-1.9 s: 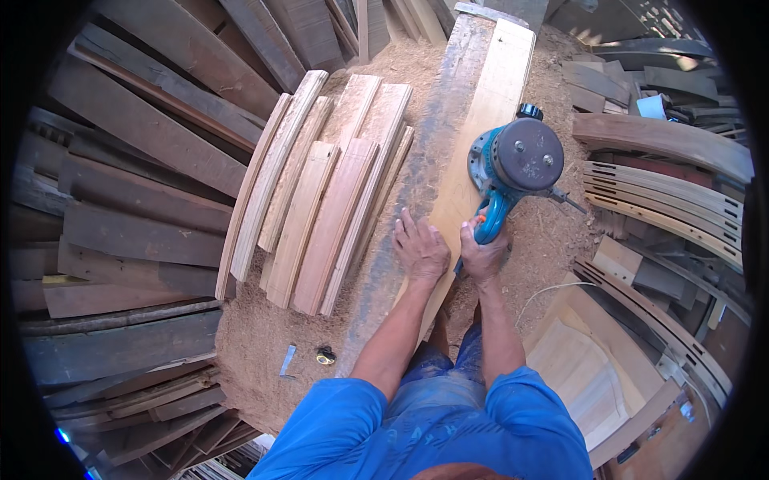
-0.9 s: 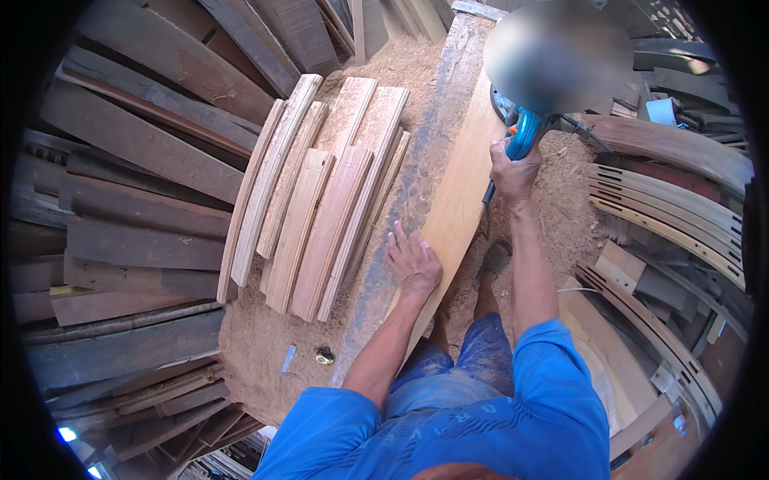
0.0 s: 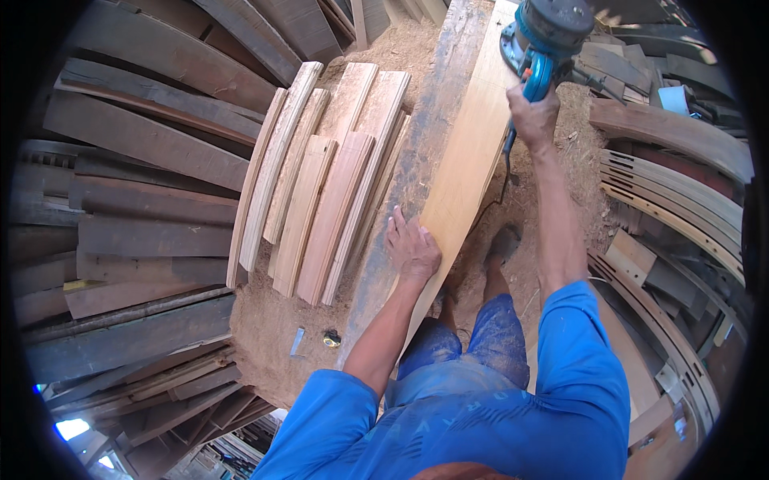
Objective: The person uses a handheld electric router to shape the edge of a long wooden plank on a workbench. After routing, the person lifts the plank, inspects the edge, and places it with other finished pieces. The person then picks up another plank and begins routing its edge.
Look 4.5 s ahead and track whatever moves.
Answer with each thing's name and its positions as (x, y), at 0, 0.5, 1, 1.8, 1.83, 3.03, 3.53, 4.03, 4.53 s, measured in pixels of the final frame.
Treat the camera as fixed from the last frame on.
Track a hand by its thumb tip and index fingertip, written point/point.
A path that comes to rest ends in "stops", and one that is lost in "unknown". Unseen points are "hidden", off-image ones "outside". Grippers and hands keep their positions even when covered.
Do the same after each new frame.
teal handheld electric router: (547, 36) (469, 261) (489, 227) (541, 71) (538, 74) (463, 277) (510, 163) (495, 201) (417, 350)
left hand: (425, 231)/(413, 216) (423, 230)/(416, 213) (413, 277)/(400, 262) (408, 281)/(398, 265) (409, 281)/(399, 265) (396, 313)/(383, 301) (393, 315)/(382, 302) (393, 311)/(382, 298) (384, 329)/(372, 317)
right hand: (511, 87)/(525, 71) (426, 312)/(439, 303) (432, 279)/(446, 270) (500, 116)/(515, 97) (498, 124)/(513, 107) (413, 316)/(425, 310) (464, 207)/(479, 194) (451, 249)/(466, 229) (386, 376)/(395, 371)

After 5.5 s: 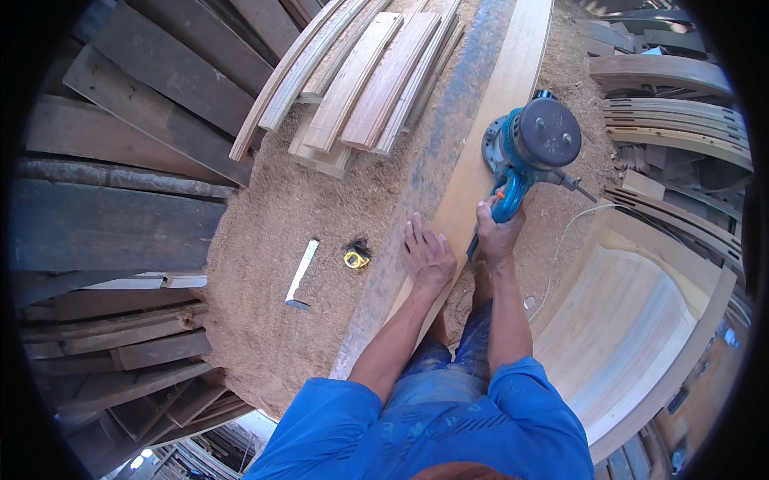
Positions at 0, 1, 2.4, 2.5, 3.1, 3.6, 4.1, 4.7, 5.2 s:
teal handheld electric router: (533, 144) (552, 54) (509, 202) (513, 197) (542, 107) (456, 307) (461, 295) (511, 190) (531, 135)
left hand: (442, 238)/(424, 220) (434, 240)/(412, 220) (416, 289)/(399, 276) (415, 290)/(399, 276) (414, 289)/(395, 271) (405, 286)/(394, 269) (396, 315)/(385, 303) stops
right hand: (482, 204)/(494, 194) (519, 96)/(527, 84) (454, 262)/(466, 252) (456, 255)/(470, 245) (502, 156)/(513, 139) (415, 348)/(425, 343) (411, 337)/(422, 332) (462, 241)/(474, 231) (488, 181)/(500, 162)

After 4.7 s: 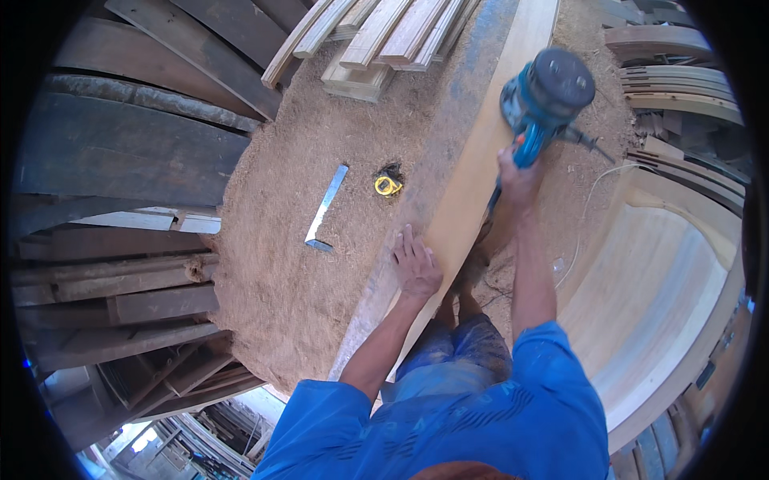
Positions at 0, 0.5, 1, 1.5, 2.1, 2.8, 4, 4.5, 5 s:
teal handheld electric router: (548, 98) (559, 53) (497, 231) (468, 272) (523, 171) (532, 137) (445, 314) (469, 276) (516, 178)
left hand: (429, 251)/(417, 236) (428, 248)/(416, 236) (421, 258)/(410, 243) (410, 290)/(398, 278) (409, 296)/(397, 282) (406, 294)/(393, 280) (381, 342)/(371, 332) stops
right hand: (504, 151)/(515, 141) (525, 95)/(534, 80) (450, 288)/(461, 278) (419, 315)/(432, 307) (473, 221)/(486, 211) (489, 186)/(502, 166) (398, 347)/(409, 341) (422, 311)/(435, 300) (472, 215)/(487, 197)

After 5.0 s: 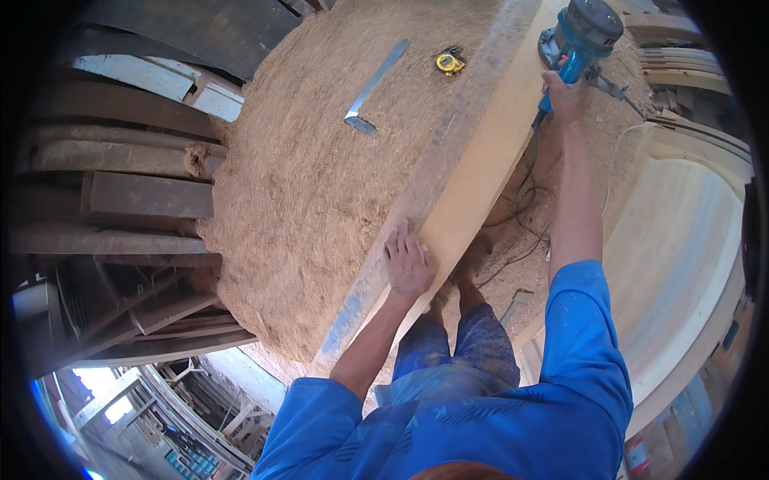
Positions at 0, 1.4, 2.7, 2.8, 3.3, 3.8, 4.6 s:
teal handheld electric router: (582, 40) (463, 279) (543, 134) (557, 106) (555, 100) (458, 292) (444, 298)
left hand: (424, 247)/(412, 230) (403, 275)/(395, 260) (402, 281)/(394, 266) (401, 282)/(393, 267) (399, 280)/(390, 266) (391, 293)/(385, 278) (374, 325)/(369, 310)
right hand: (545, 72)/(555, 62) (412, 322)/(423, 319) (490, 186)/(499, 181) (508, 151)/(519, 139) (511, 138)/(524, 121) (409, 331)/(418, 329) (388, 335)/(399, 334)

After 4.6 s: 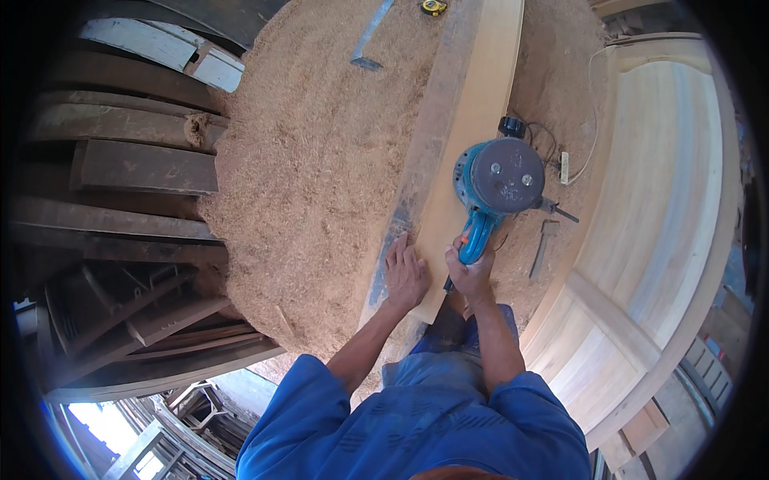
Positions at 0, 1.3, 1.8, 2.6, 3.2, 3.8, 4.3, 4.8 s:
teal handheld electric router: (499, 181) (452, 290) (477, 241) (511, 113) (479, 260) (484, 294) (514, 322) (513, 317)
left hand: (424, 260)/(413, 244) (406, 267)/(405, 246) (413, 288)/(404, 255) (408, 305)/(400, 269) (410, 298)/(405, 268) (409, 302)/(399, 266) (440, 304)/(417, 260) (403, 292)/(395, 263)
right hand: (449, 249)/(462, 242) (413, 341)/(424, 331) (426, 302)/(438, 293) (479, 164)/(487, 148) (437, 321)/(446, 312) (449, 351)/(461, 339) (486, 361)/(498, 343) (477, 366)/(490, 350)

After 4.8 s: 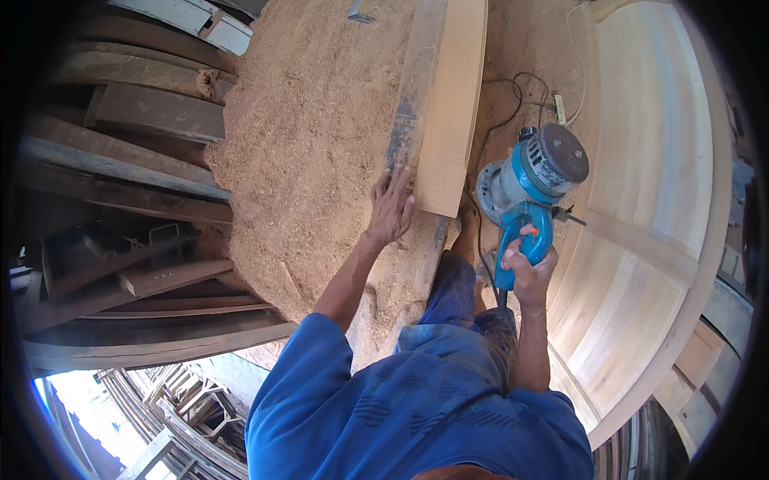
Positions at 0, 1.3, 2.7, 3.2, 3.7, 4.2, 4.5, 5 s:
teal handheld electric router: (536, 180) (494, 61) (474, 178) (488, 56) (470, 169) (469, 176) (488, 56) (482, 111)
left hand: (416, 201)/(403, 167) (417, 215)/(416, 188) (416, 210)/(413, 182) stops
right hand: (512, 252)/(521, 230) (468, 115)/(473, 108) (435, 249)/(445, 240) (464, 107)/(470, 94) (435, 238)/(444, 227) (433, 246)/(441, 234) (464, 106)/(471, 98) (450, 179)/(458, 163)

